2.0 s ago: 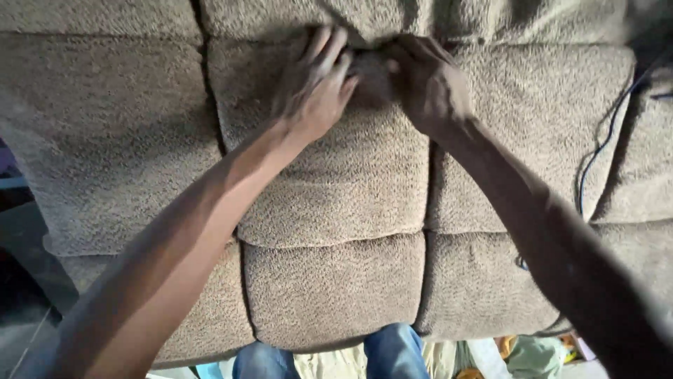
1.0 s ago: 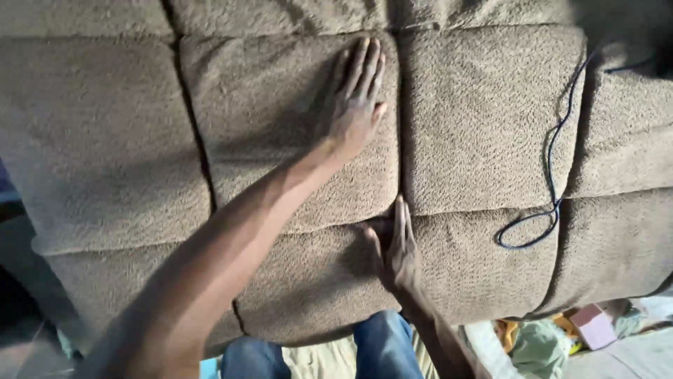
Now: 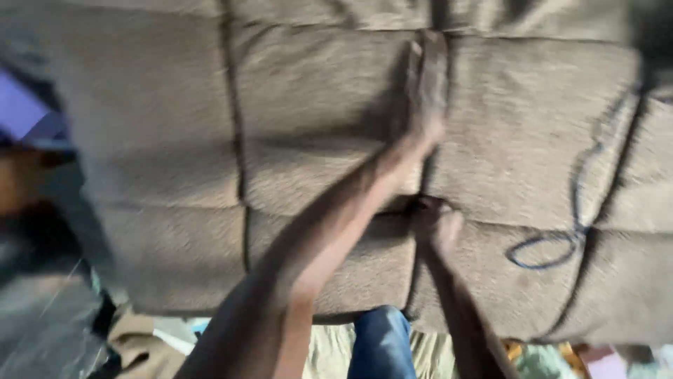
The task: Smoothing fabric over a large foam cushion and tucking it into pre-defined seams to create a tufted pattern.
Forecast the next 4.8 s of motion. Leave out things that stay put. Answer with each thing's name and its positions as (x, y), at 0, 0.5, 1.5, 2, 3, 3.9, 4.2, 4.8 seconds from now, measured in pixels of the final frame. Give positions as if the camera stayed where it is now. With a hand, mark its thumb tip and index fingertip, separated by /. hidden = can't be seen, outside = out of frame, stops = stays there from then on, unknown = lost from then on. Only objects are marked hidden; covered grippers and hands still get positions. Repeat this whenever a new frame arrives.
brown quilted upholstery fabric: (357, 147) (333, 158) (376, 133) (332, 136) (337, 157) (359, 138) (350, 136) (361, 143)
left hand: (446, 115)/(450, 76) (287, 247)/(291, 228) (299, 192)/(294, 181) (273, 183)/(271, 195) (322, 138)/(304, 87) (266, 93)/(271, 61) (247, 117)/(253, 67) (247, 176)/(243, 143)
right hand: (419, 210)/(417, 202) (392, 222)/(392, 219) (338, 225)/(337, 212) (232, 63)/(216, 18) (285, 52)/(272, 33) (391, 83)/(407, 40) (365, 127)/(416, 72) (352, 192)/(417, 142)

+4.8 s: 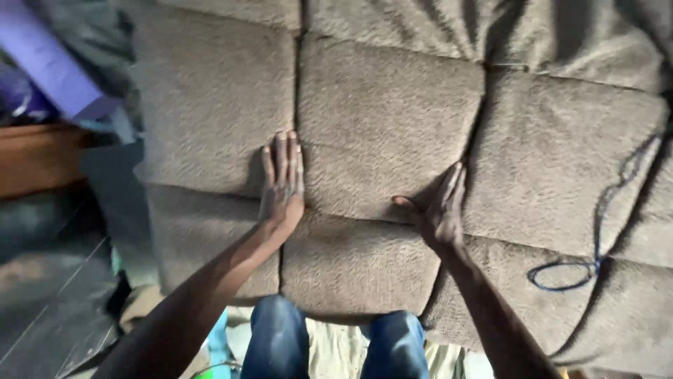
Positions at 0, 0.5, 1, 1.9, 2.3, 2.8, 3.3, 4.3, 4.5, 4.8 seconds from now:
brown quilted upholstery fabric: (405, 158) (403, 148) (409, 148) (405, 165) (364, 168) (347, 161) (361, 129) (352, 129) (341, 129) (343, 126)
left hand: (296, 177)/(297, 147) (309, 190)/(302, 185) (310, 193)/(304, 202) (302, 187)/(302, 177) (308, 200)/(310, 193) (304, 203)/(309, 189) (293, 178)/(299, 195) (317, 71)/(312, 42) stops
right hand: (391, 202)/(455, 163) (359, 213)/(365, 208) (433, 217)/(432, 215) (426, 206)/(421, 205) (296, 134)/(287, 110) (287, 53)/(283, 34) (302, 24)/(304, 27) (322, 5)/(319, 5) outside outside/(305, 7)

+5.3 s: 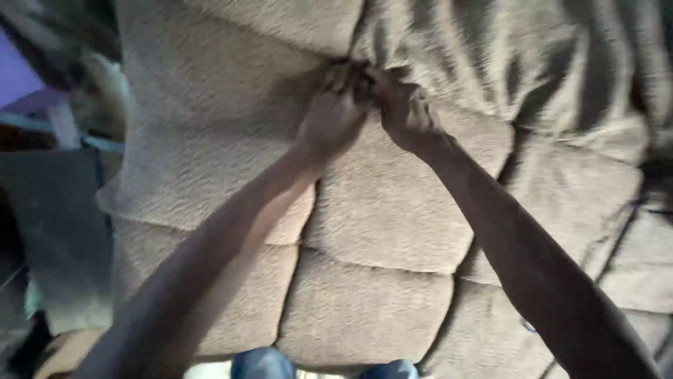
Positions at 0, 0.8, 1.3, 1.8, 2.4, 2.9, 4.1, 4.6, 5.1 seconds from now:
brown quilted upholstery fabric: (389, 184) (384, 191) (387, 191) (402, 192) (412, 185) (415, 205) (412, 309) (460, 284) (415, 274)
left hand: (368, 99)/(371, 76) (378, 103)/(390, 101) (377, 114)/(396, 92) (372, 69)/(362, 82) (363, 65)/(362, 77) (340, 144)/(368, 111) outside/(275, 355) outside (185, 353)/(178, 312)
right hand: (370, 85)/(365, 70) (412, 108)/(412, 102) (403, 103)/(408, 96) (493, 112)/(481, 111) (514, 110)/(503, 106) (487, 198)/(512, 178) outside outside outside

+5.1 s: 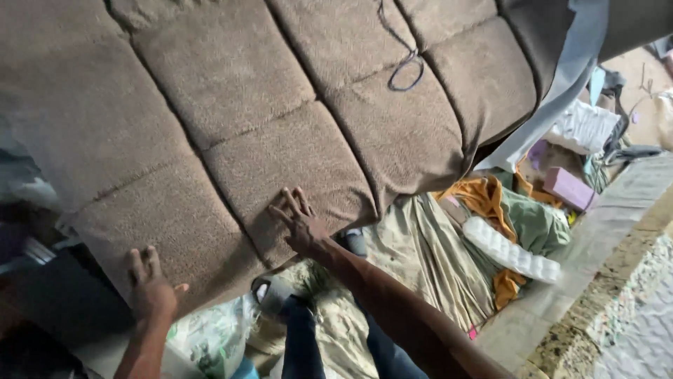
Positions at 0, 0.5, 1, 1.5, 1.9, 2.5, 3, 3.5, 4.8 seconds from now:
brown quilted upholstery fabric: (273, 105) (289, 110) (259, 108) (236, 112) (203, 137) (170, 129) (135, 83) (155, 68) (176, 77)
left hand: (185, 283)/(147, 248) (186, 280)/(148, 245) (187, 284)/(144, 248) (160, 272)/(142, 250) (149, 290)/(126, 257) (160, 296)/(162, 255) (27, 179)/(31, 187) (29, 42)/(51, 32) outside
right hand: (291, 235)/(271, 205) (284, 238)/(266, 209) (276, 239)/(261, 206) (245, 229)/(240, 204) (32, 220)/(53, 179) (25, 211)/(49, 170) (41, 194)/(74, 167) (23, 116)/(54, 93) outside

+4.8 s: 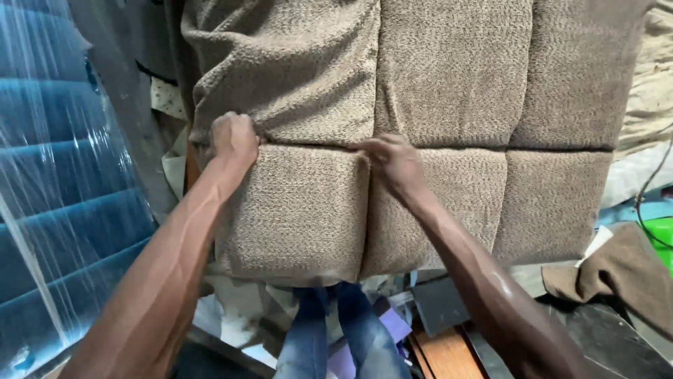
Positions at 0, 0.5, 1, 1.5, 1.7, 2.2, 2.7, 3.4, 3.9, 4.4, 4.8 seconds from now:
brown quilted upholstery fabric: (410, 116) (417, 103) (401, 116) (387, 124) (382, 128) (386, 128) (403, 121) (418, 103) (407, 119) (391, 88) (405, 67)
left hand: (256, 124)/(243, 118) (250, 138)/(246, 132) (287, 141)/(282, 140) (354, 150)/(347, 153) (351, 150)/(337, 157) (373, 132)/(367, 137) (367, 130)/(358, 132) (374, 126)/(364, 135) (375, 136)/(371, 138) (352, 119)/(353, 115) (369, 35)/outside
right hand: (359, 154)/(357, 149) (377, 147)/(376, 142) (466, 188)/(492, 174) (371, 148)/(397, 135) (366, 146)/(398, 136) (371, 151)/(394, 139) (364, 238)/(375, 219) (496, 153)/(499, 143) (395, 99)/(397, 69) (368, 116)/(363, 90) (360, 146)/(367, 121)

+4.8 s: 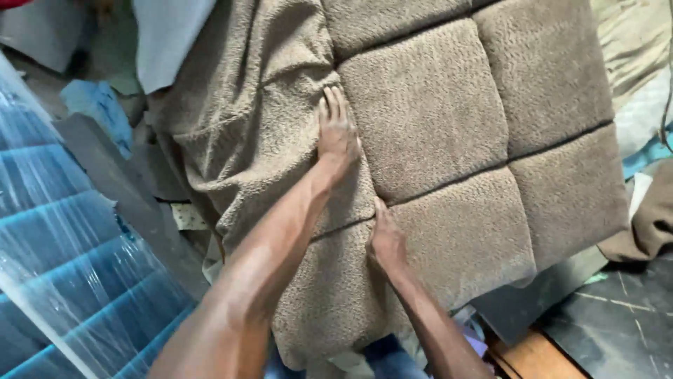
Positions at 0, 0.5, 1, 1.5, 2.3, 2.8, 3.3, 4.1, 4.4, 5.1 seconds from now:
brown quilted upholstery fabric: (394, 147) (414, 140) (401, 150) (352, 163) (336, 183) (365, 192) (396, 198) (451, 134) (445, 119) (454, 109)
left hand: (352, 134)/(343, 102) (355, 122)/(345, 100) (347, 127)/(346, 99) (273, 239)/(269, 236) (234, 292)/(228, 287) (215, 275)/(212, 278) (258, 269)/(244, 254) (389, 201)/(384, 210) (391, 203)/(391, 210) (498, 21)/(489, 28)
right hand: (381, 227)/(378, 201) (376, 231)/(375, 204) (359, 220)/(377, 203) (367, 225)/(377, 218) (281, 269)/(301, 256) (339, 246)/(332, 232) (486, 180)/(493, 193) (597, 131)/(589, 141) (610, 115)/(594, 123) (480, 54)/(488, 35)

